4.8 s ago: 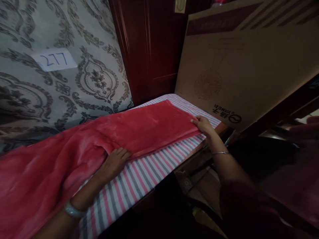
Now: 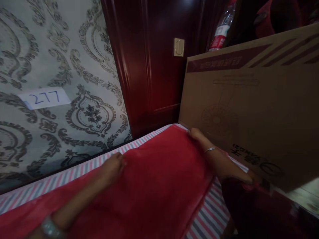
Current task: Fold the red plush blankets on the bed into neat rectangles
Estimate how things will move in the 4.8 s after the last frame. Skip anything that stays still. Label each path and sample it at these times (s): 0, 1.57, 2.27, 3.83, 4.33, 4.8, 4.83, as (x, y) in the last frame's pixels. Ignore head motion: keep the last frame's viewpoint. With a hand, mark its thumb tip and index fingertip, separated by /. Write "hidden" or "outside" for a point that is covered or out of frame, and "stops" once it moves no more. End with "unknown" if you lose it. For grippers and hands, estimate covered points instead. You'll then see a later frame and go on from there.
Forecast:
red plush blanket: (100, 202) (116, 188) (100, 193) hidden outside (110, 224) outside
left hand: (129, 165)/(130, 163) (118, 153)/(116, 156) (172, 211)/(172, 206) unknown
right hand: (186, 132)/(189, 132) (203, 139)/(206, 144) (218, 148)/(220, 149) unknown

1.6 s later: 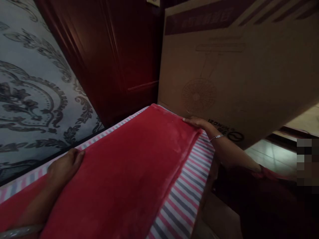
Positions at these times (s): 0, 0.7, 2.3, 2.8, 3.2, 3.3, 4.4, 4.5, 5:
red plush blanket: (85, 196) (56, 214) hidden outside (85, 237) outside hidden hidden outside
left hand: (82, 152)/(79, 156) (157, 201)/(156, 194) unknown
right hand: (181, 120)/(184, 125) (194, 127)/(196, 128) unknown

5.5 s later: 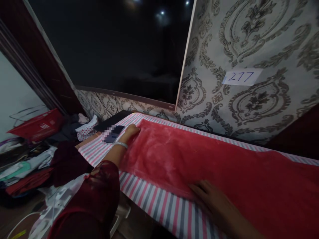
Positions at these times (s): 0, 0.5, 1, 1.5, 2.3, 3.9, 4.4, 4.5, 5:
red plush blanket: (229, 176) (230, 177) (235, 180) (235, 178) (233, 178) (237, 178) (225, 170) (225, 169) (243, 185)
left hand: (140, 130)/(137, 130) (142, 120)/(139, 122) (141, 134)/(140, 133) (147, 106)/(146, 105) (129, 143)/(127, 141) (114, 144)/(111, 148) unknown
right hand: (197, 198)/(186, 188) (202, 187)/(193, 179) (211, 176)/(202, 172) (239, 150)/(233, 148) (205, 183)/(201, 179) (210, 200)/(203, 199) (219, 197)/(212, 192) (230, 199)/(221, 193) (246, 218)/(240, 215)

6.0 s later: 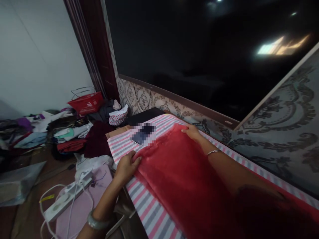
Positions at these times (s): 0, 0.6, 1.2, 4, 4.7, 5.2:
red plush blanket: (209, 196) (201, 195) (200, 194) outside outside outside
left hand: (140, 158)/(138, 162) (137, 155)/(136, 159) (135, 157)/(134, 154) (241, 173)/(235, 168) (298, 179)/(277, 175) outside/(307, 190)
right hand: (182, 130)/(183, 131) (179, 130)/(180, 131) (177, 127)/(176, 127) unknown

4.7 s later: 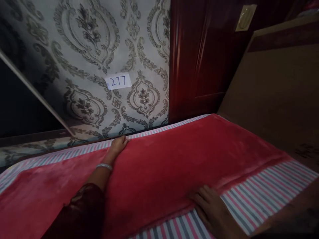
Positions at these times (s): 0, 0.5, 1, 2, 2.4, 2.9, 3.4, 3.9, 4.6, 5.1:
red plush blanket: (145, 173) (145, 170) (148, 174) (148, 174) (141, 175) (135, 175) (146, 176) (150, 185) (145, 180) (146, 181)
left hand: (129, 139)/(127, 143) (142, 136)/(138, 139) (146, 154)/(145, 154) (124, 228)/(128, 228) (120, 238)/(126, 234) (121, 233)/(123, 231) (124, 236)/(128, 234) (125, 238)/(127, 231) outside outside/(16, 202)
right hand: (198, 201)/(187, 196) (198, 201)/(187, 196) (199, 199)/(191, 194) (200, 196)/(194, 192) (201, 198)/(192, 191) (224, 180)/(209, 167) (222, 187)/(210, 172) (135, 227)/(118, 218) (137, 232)/(121, 231) (138, 175)/(136, 172)

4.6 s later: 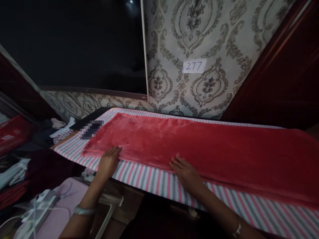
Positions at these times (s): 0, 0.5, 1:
left hand: (115, 158)/(122, 149) (117, 124)/(120, 122) (117, 112)/(115, 119)
right hand: (178, 171)/(168, 164) (187, 141)/(183, 138) (198, 127)/(197, 124)

